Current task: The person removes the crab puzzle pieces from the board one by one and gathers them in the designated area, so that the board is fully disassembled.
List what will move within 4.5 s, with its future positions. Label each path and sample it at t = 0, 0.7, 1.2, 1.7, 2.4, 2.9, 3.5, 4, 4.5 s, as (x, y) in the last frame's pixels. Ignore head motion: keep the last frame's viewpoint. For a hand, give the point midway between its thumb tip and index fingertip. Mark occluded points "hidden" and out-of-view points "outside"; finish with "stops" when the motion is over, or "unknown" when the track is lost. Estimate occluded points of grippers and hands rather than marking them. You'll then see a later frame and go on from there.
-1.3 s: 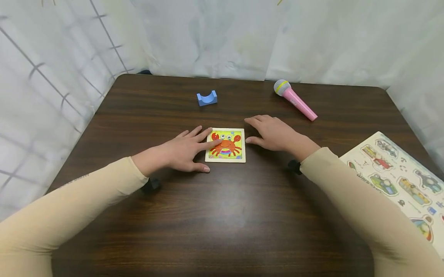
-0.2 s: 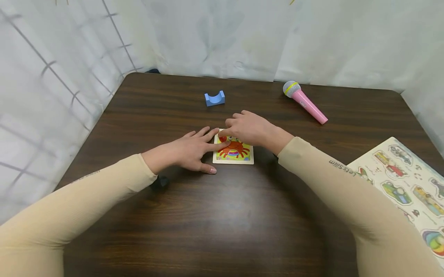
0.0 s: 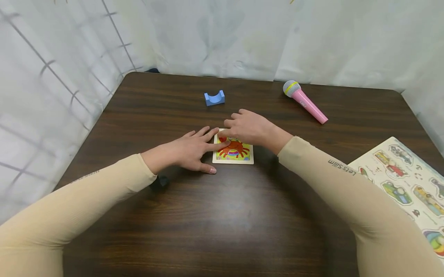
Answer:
yellow corner puzzle piece with red claw: (223, 138) (223, 136) (223, 135) (240, 122) (274, 136) (273, 137) (273, 138) hidden hidden
right hand: (222, 138) (219, 135) (214, 134) (234, 120) (268, 134) (267, 134) (268, 135) (237, 134) (223, 139)

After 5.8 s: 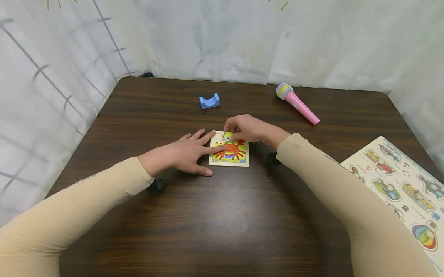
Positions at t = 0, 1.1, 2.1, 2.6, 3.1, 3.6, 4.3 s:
yellow puzzle piece with crab eyes: (228, 137) (281, 134) (285, 139) stops
right hand: (222, 139) (276, 131) (279, 137) (277, 133) (235, 140) (232, 142) (231, 137)

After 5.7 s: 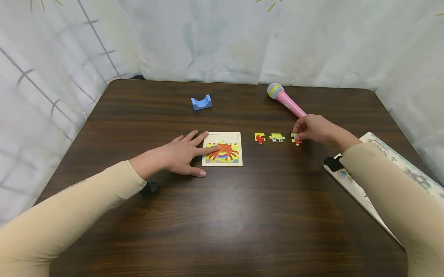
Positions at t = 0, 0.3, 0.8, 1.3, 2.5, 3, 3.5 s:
right hand: (290, 138) (290, 137) (289, 138) (270, 134) (208, 146) (205, 145) (208, 141)

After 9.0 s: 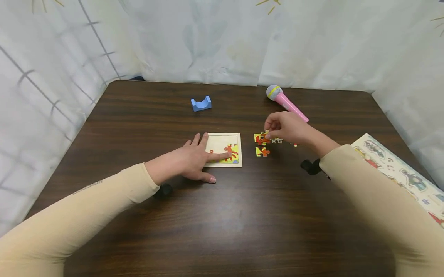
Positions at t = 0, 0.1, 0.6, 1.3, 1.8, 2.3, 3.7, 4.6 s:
orange crab body puzzle piece: (264, 138) (273, 141) (279, 152) stops
orange and yellow edge puzzle piece: (232, 149) (232, 149) (232, 149) (232, 149) (232, 149) (232, 149) (232, 149) (265, 141)
right hand: (261, 135) (268, 138) (273, 148) (272, 148) (271, 149) (268, 146) (224, 148) (266, 142)

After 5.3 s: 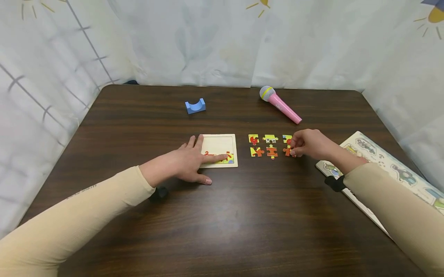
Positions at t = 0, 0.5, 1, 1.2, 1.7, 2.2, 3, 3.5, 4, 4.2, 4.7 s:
right hand: (287, 152) (285, 152) (285, 153) (285, 154) (280, 150) (226, 155) (221, 158) (223, 158) (221, 155) (211, 154) (204, 156)

